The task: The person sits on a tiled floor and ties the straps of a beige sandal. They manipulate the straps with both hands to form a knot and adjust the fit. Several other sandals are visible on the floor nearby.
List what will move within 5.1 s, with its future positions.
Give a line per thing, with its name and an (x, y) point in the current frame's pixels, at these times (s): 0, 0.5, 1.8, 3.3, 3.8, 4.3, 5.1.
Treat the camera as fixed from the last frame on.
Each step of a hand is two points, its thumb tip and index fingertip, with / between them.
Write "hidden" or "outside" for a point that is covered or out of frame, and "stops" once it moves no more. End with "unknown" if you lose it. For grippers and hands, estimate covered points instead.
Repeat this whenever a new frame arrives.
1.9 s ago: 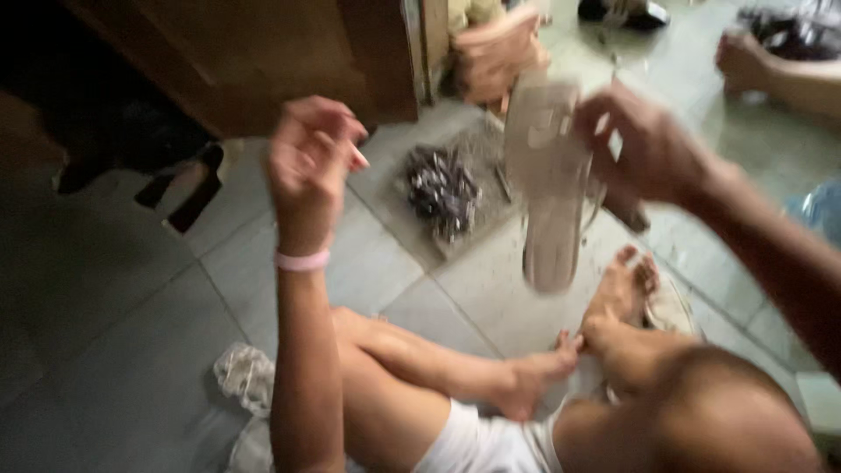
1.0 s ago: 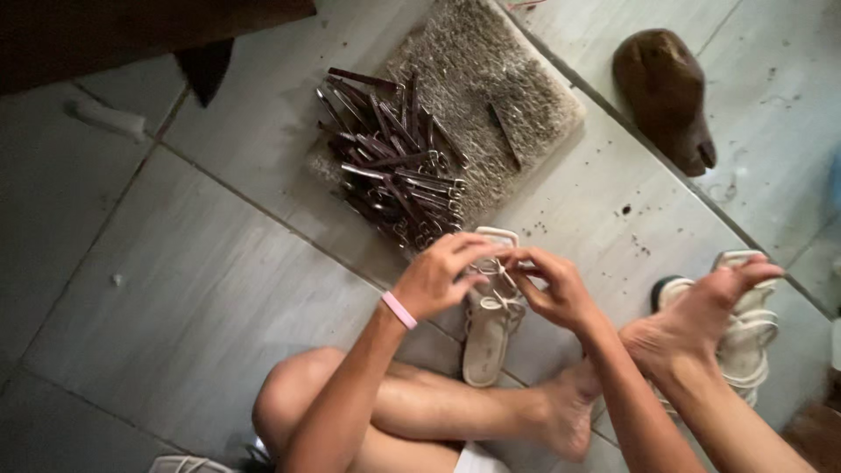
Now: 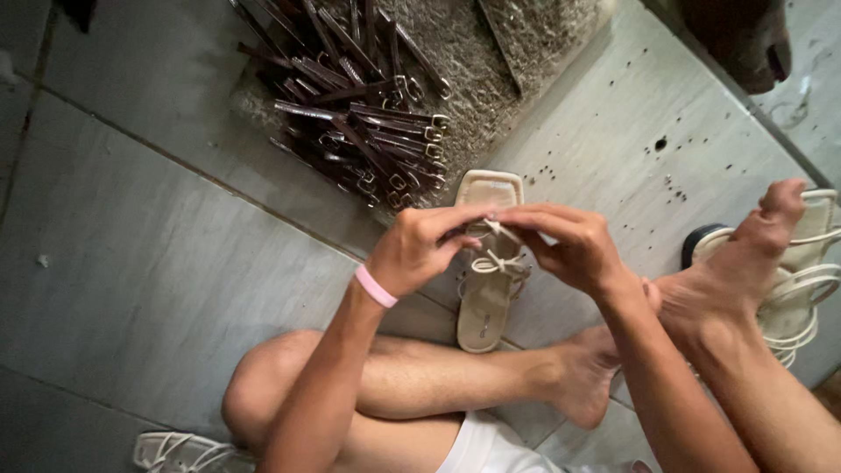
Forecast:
left hand: (475, 246)/(493, 200) (483, 243)/(505, 213) (483, 240)/(493, 222) (479, 224)/(477, 211) (487, 227)/(489, 197) (481, 230)/(480, 199) (474, 218)/(470, 205)
right hand: (514, 229)/(505, 212) (523, 230)/(513, 212) (519, 236)/(512, 219) (513, 220)/(518, 212) (504, 224)/(513, 213) (506, 213)/(508, 213) (499, 217)/(503, 203)

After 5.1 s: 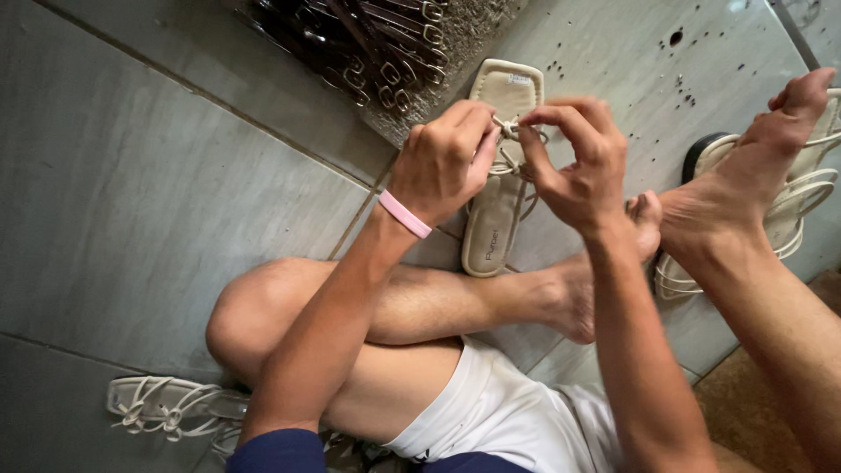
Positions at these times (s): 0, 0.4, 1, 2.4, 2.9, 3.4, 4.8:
left hand: (494, 134)/(490, 117) (493, 136)/(488, 120) (488, 143)/(483, 125) (508, 145)/(490, 139) (491, 138)/(490, 131) (485, 126)/(479, 124) (486, 124)/(476, 127)
right hand: (523, 132)/(531, 114) (510, 146)/(505, 121) (513, 157)/(514, 117) (518, 132)/(517, 126) (523, 131)/(526, 114) (489, 140)/(498, 129) (493, 152)/(502, 139)

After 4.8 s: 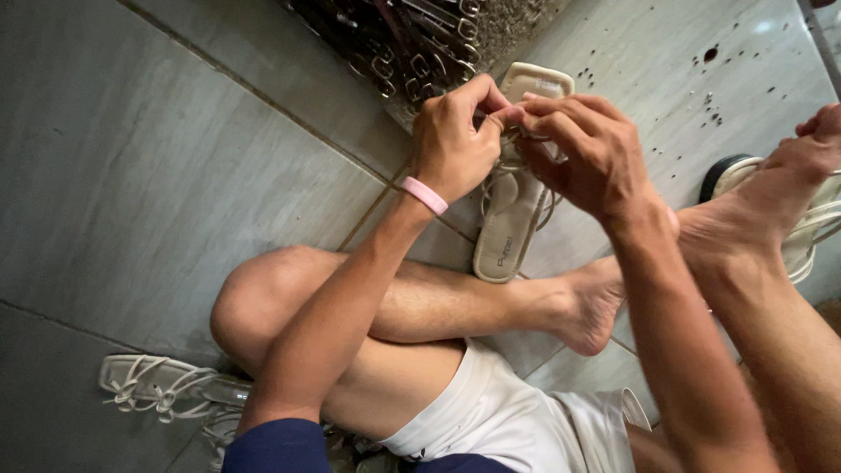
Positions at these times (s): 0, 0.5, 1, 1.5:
right hand: (519, 139)/(530, 125) (521, 150)/(527, 128) (518, 144)/(517, 123) (511, 146)/(511, 132)

